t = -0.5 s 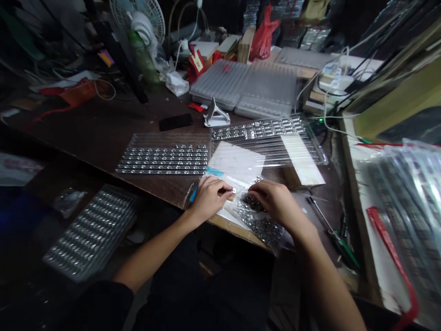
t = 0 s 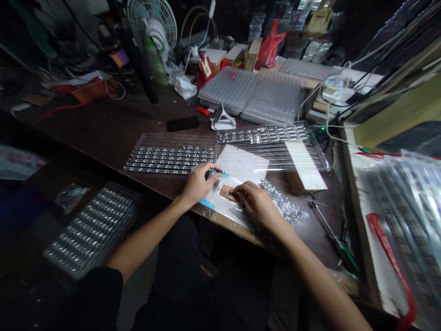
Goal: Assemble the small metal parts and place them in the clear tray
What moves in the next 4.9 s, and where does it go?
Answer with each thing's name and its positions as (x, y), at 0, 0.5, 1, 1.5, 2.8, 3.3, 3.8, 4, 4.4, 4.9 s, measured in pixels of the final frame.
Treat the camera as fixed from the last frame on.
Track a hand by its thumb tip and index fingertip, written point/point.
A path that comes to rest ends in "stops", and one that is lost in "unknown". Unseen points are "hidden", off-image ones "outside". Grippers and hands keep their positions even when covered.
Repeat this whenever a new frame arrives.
small shiny metal part: (218, 172) (213, 147) (211, 147) hidden hidden hidden hidden hidden hidden hidden
small shiny metal part: hidden hidden hidden hidden (228, 178) (232, 192) (223, 188) (223, 189) (238, 191) (237, 191)
left hand: (220, 173)/(222, 170) (212, 147)/(215, 146) (208, 145)/(210, 145) (209, 141)/(210, 143) (228, 177)/(232, 176) (231, 193)/(233, 192) (222, 189)/(224, 188) (220, 191)/(223, 187) (238, 193)/(238, 191) (237, 193)/(237, 193)
right hand: (239, 192)/(233, 193) (234, 198)/(230, 197) (236, 197)/(231, 196) (236, 196)/(230, 196) (255, 197)/(252, 200) (247, 193)/(239, 192) (235, 194)/(229, 193) (232, 197)/(227, 196) (250, 204)/(248, 203) (250, 201)/(248, 204)

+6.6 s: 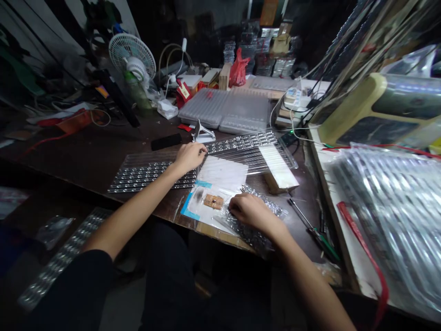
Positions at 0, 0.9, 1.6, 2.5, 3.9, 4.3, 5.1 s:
small shiny metal part: hidden hidden (206, 154) (204, 198) (213, 200) (201, 196) (213, 199)
left hand: (203, 153)/(207, 152) (218, 150)/(222, 150) (205, 155)/(205, 154) (206, 200)/(208, 196) (213, 201)/(214, 201) (201, 198)/(200, 198) (214, 200)/(211, 199)
right hand: (235, 208)/(231, 211) (231, 197)/(224, 199) (231, 197)/(225, 199) (230, 198)/(224, 200) (226, 200)/(222, 200) (216, 202)/(212, 203) (232, 203)/(229, 203)

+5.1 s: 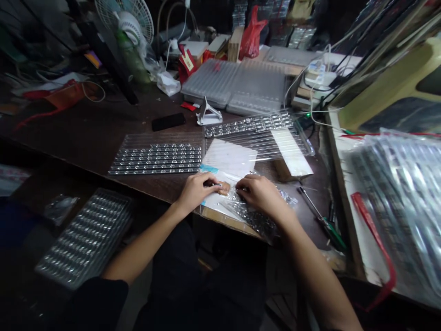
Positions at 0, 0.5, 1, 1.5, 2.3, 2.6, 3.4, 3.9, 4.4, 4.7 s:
small shiny metal part: (220, 185) (223, 186) (189, 141) (198, 140) (198, 144) hidden hidden hidden hidden hidden
small shiny metal part: hidden hidden hidden hidden hidden hidden (257, 128) (220, 173) (221, 185) (220, 187)
left hand: (222, 186)/(218, 185) (218, 183)/(219, 182) (191, 145)/(192, 139) (197, 140)/(199, 140) (197, 142)/(197, 144) (187, 136)/(192, 137) (259, 130)/(258, 129) (218, 174)/(221, 172) (218, 186)/(220, 184) (218, 186)/(220, 186)
right hand: (240, 189)/(236, 190) (231, 183)/(227, 184) (223, 188)/(219, 192) (224, 187)/(216, 183) (231, 185)/(225, 186) (243, 195)/(240, 191) (247, 197)/(241, 196) (246, 195)/(240, 196) stops

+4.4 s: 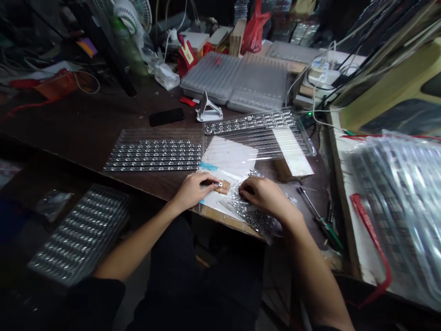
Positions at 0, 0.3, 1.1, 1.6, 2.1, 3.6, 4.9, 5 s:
small shiny metal part: (220, 184) (219, 185) (212, 180) (227, 183) (226, 181) hidden hidden hidden
clear plastic bag of tiny metal pieces: (256, 210) (256, 210) (256, 210) (256, 210) (256, 210) (280, 213) (266, 212) (266, 212)
left hand: (217, 184)/(219, 182) (217, 185)/(220, 184) (210, 181)/(212, 179) (224, 184)/(224, 185) (220, 181)/(222, 180) (270, 216)/(266, 216) (271, 126)/(272, 125) (274, 126)/(273, 125)
right hand: (244, 191)/(240, 193) (244, 191)/(242, 194) (218, 190)/(214, 190) (246, 180)/(240, 181) (249, 197)/(247, 197) (271, 162)/(267, 161) (254, 175)/(244, 173) (254, 175)/(244, 173)

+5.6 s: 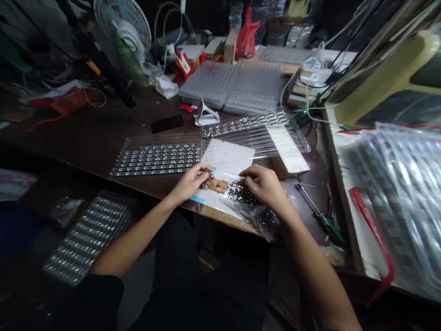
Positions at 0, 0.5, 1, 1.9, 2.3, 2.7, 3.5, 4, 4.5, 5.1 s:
small shiny metal part: (211, 175) (218, 184) (209, 175) (217, 185) (217, 185) (216, 184) (222, 182) (226, 184) (214, 173) (186, 143)
left hand: (211, 171)/(211, 171) (218, 186)/(217, 183) (208, 177)/(210, 171) (216, 185)/(217, 183) (215, 185)/(217, 185) (209, 181)/(212, 182) (221, 182)/(221, 182) (224, 184)/(223, 185) (210, 172)/(212, 170) (185, 142)/(186, 142)
right hand: (248, 177)/(238, 177) (237, 173)/(227, 172) (218, 188)/(213, 189) (230, 187)/(229, 188) (226, 183)/(220, 183) (224, 182)/(218, 183) (234, 188)/(232, 184) (233, 189)/(231, 189) (234, 191)/(232, 194) (222, 182)/(218, 184)

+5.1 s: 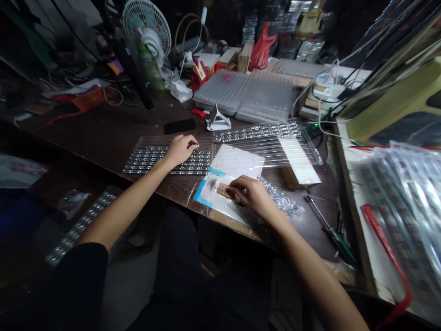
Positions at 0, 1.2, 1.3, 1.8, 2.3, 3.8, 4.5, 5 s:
small shiny metal part: hidden hidden hidden (284, 132) (225, 188) (235, 189) (233, 184) (206, 156)
left hand: (196, 145)/(197, 145) (259, 134)/(262, 135) (278, 131)/(280, 131) (282, 135)/(283, 134) (224, 189)/(225, 187) (233, 190)/(234, 188) (229, 186)/(229, 185) (204, 158)/(207, 156)
right hand: (233, 187)/(228, 190) (247, 196)/(242, 197) (245, 195)/(241, 196) (247, 187)/(240, 187) (241, 184)/(237, 185) (241, 197)/(241, 198) (240, 185)/(236, 185) (229, 193)/(224, 194)

